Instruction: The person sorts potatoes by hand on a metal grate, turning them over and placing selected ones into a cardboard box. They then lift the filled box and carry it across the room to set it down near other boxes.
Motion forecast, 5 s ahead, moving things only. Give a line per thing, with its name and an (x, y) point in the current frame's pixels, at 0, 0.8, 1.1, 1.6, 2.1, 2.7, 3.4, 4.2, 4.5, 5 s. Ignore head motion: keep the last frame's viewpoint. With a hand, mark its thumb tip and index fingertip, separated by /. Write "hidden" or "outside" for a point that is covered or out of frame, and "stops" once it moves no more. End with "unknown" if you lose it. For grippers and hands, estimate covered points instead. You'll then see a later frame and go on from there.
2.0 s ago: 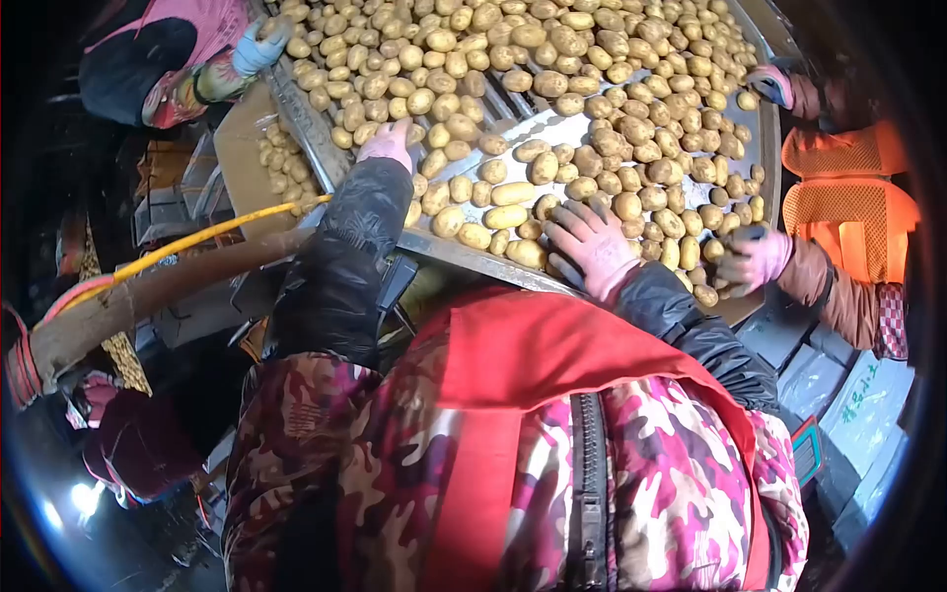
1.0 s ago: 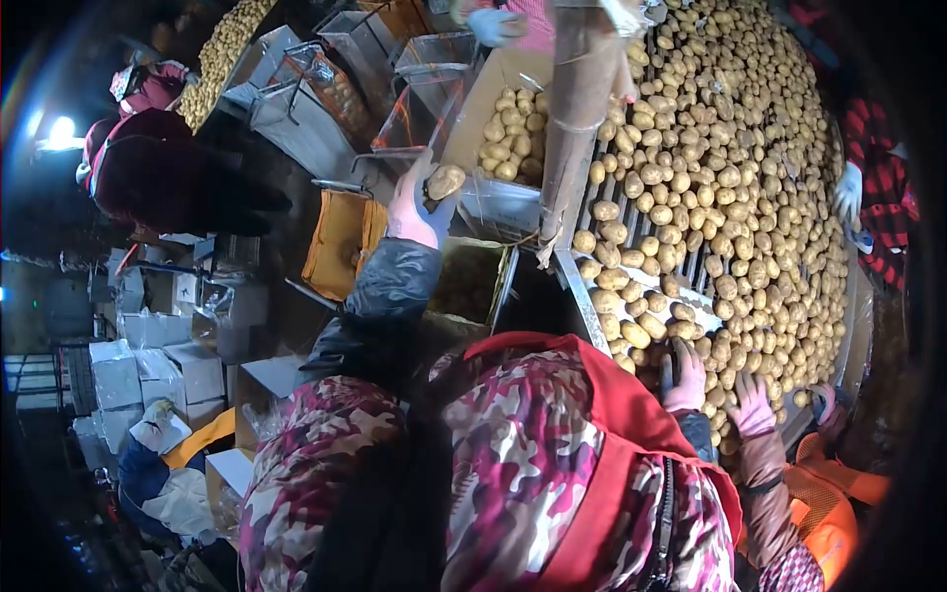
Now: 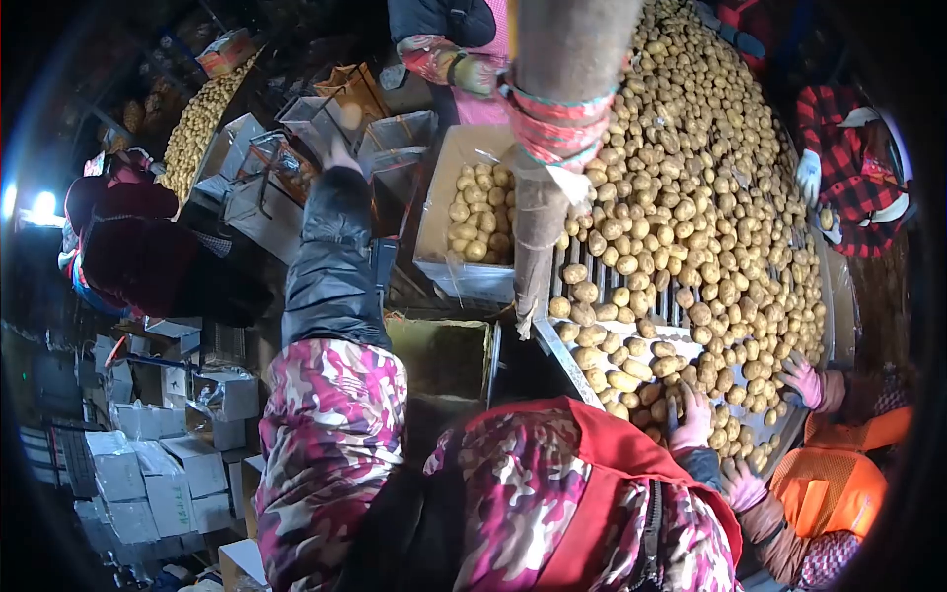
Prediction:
small yellow potatoes: hidden hidden hidden hidden hidden hidden hidden hidden (652, 345) (520, 364)
left hand: (353, 142)/(345, 135) (597, 366)/(610, 338) (632, 330)/(628, 282) (660, 384)/(682, 366) (638, 307)/(642, 273) (645, 272)/(644, 253) (673, 314)/(680, 290) (615, 276)/(614, 262) (645, 354)/(654, 328) (527, 353)/(538, 336)
right hand: (670, 402)/(680, 381) (647, 409)/(649, 386) (720, 393)/(735, 371) (661, 434)/(680, 411) (732, 331)/(748, 316) (670, 334)/(685, 313) (703, 334)/(691, 333) (704, 350)/(679, 350) (670, 338)/(646, 343) (608, 332)/(588, 336)

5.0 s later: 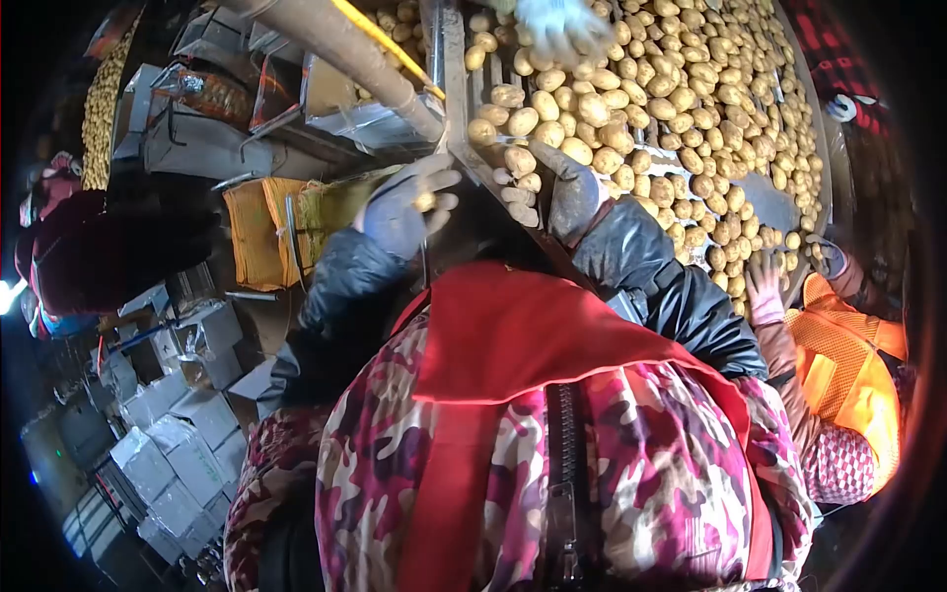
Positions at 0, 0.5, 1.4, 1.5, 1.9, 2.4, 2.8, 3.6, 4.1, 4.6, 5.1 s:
left hand: (427, 185)/(445, 163) (391, 184)/(415, 182) (341, 131)/(349, 136) (444, 194)/(449, 179) (584, 107)/(578, 63) (689, 230)/(705, 200) (596, 97)/(582, 60) (579, 176)/(600, 133) (639, 248)/(675, 230) (604, 244)/(632, 199) (612, 227)/(631, 196)
right hand: (539, 143)/(510, 151) (449, 169)/(424, 154) (582, 234)/(586, 211) (588, 247)/(589, 213) (719, 233)/(740, 221) (645, 269)/(664, 243) (653, 148)/(664, 117) (678, 211)/(704, 195) (670, 271)/(679, 251) (634, 345)/(653, 327) (618, 312)/(624, 291)

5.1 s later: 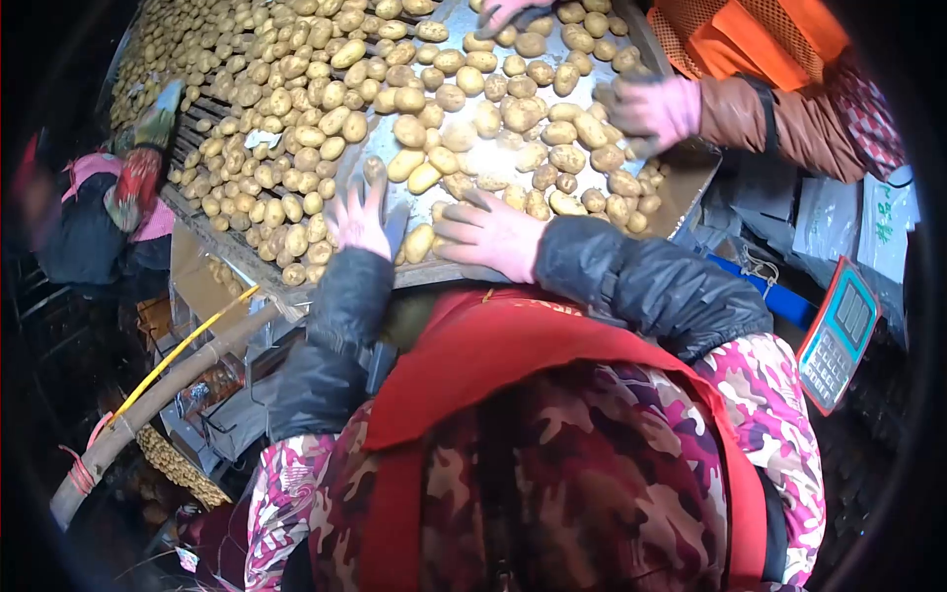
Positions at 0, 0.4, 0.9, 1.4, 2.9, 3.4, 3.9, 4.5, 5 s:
round yellow potato: hidden hidden hidden hidden hidden (264, 224) (304, 415) hidden hidden
left hand: (403, 211)/(381, 177) (332, 264)/(305, 246) (320, 214)/(300, 192) (286, 362)/(277, 354) (235, 210)/(222, 215) (266, 232)/(251, 217) (300, 412)/(299, 405) (305, 304)/(281, 285) (316, 149)/(299, 134)
right hand: (476, 257)/(450, 244) (494, 84)/(480, 56) (427, 155)/(413, 125) (419, 214)/(391, 176) (287, 151)/(273, 133) (391, 124)/(365, 104) (367, 228)/(338, 211) (397, 170)/(374, 143) (479, 180)/(470, 133)

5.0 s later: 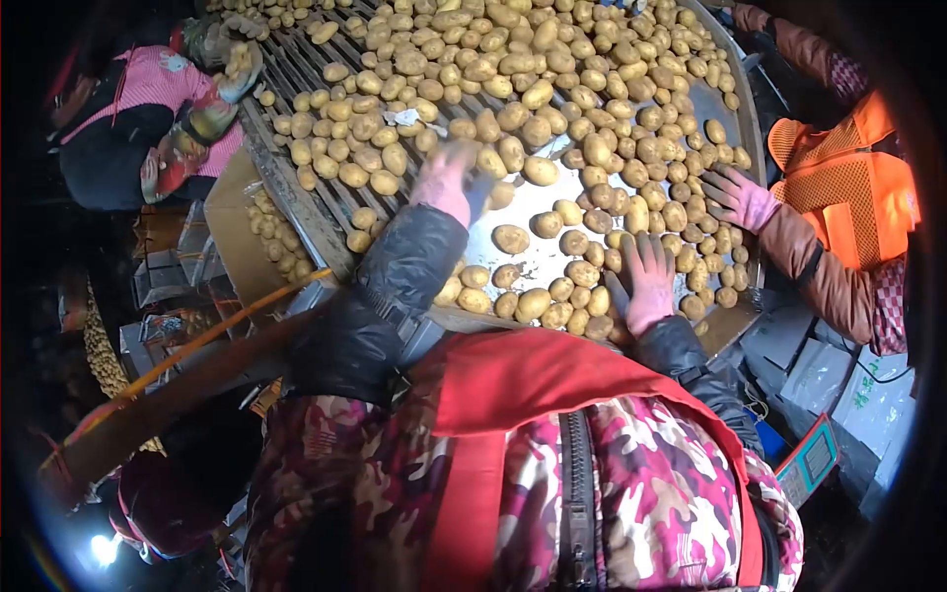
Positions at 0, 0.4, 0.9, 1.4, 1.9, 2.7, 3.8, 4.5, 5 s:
white paper scrap: (402, 117) (443, 147) (330, 372) hidden hidden hidden hidden hidden hidden
left hand: (492, 174)/(472, 144) (438, 138)/(431, 126) (315, 383)/(309, 369) (404, 294)/(395, 269) (393, 324)/(377, 300) (412, 260)/(396, 227) (444, 276)/(433, 238) (446, 277)/(442, 243) (458, 291)/(444, 241)
right hand: (613, 277)/(627, 236) (612, 259)/(625, 223) (533, 251)/(527, 218) (519, 260)/(508, 224) (568, 219)/(569, 178) (621, 211)/(625, 171) (655, 166)/(669, 135) (551, 244)/(547, 214) (634, 75)/(626, 54)

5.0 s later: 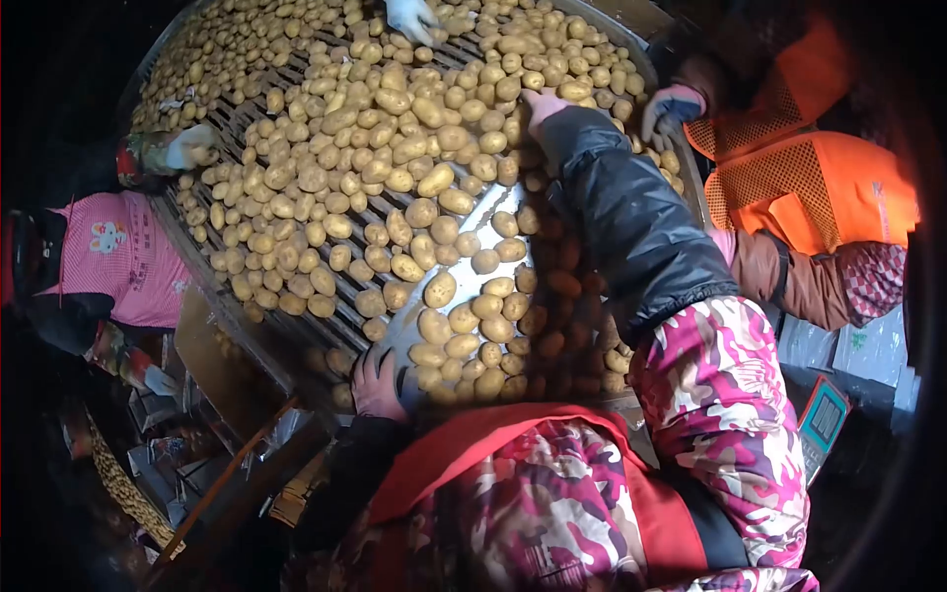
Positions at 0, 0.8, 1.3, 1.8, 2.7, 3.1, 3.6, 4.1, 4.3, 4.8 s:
smooth oval yellow potato: hidden hidden (514, 147) (471, 299) (411, 382) (379, 404) (408, 400) (442, 385) (522, 288) hidden
left hand: (417, 392)/(390, 350) (404, 383)/(391, 351) (404, 376)/(389, 354) (408, 376)/(386, 354) (422, 410)/(393, 377) (394, 420)/(363, 400) (409, 420)/(372, 403) (436, 398)/(408, 372) (392, 381)/(361, 358) (385, 383)/(353, 355)
right hand: (536, 118)/(524, 95) (536, 141)/(521, 114) (532, 147)/(502, 131) (459, 300)/(446, 271) (412, 362)/(395, 370) (372, 439)/(366, 377) (398, 369)/(396, 373) (458, 383)/(434, 372) (487, 367)/(479, 349) (506, 321)/(501, 282)

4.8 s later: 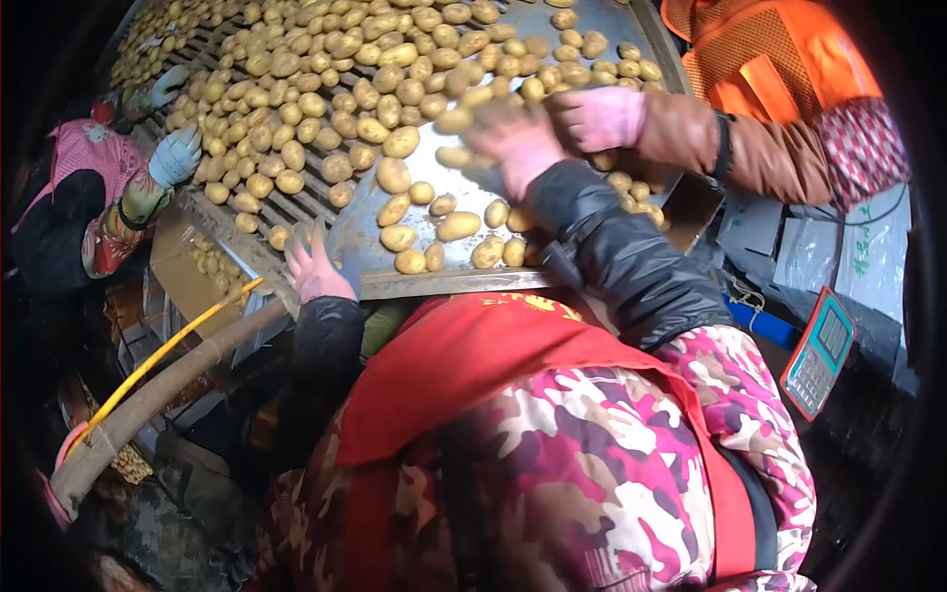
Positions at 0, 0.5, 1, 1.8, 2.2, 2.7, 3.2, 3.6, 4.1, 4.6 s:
left hand: (350, 253)/(317, 221) (365, 167)/(321, 152) (354, 219)/(331, 191) (400, 213)/(381, 178) (392, 227)/(380, 197) (461, 231)/(472, 194) (422, 233)/(407, 189) (390, 251)/(368, 219) (487, 250)/(504, 212) (478, 241)/(487, 202)
right hand: (478, 170)/(472, 129) (535, 253)/(529, 214) (531, 264)/(507, 243) (602, 250)/(630, 220) (579, 267)/(578, 245) (570, 256)/(568, 238) (571, 261)/(569, 240) (616, 247)/(638, 225) (582, 238)/(585, 230) (576, 246)/(579, 230)

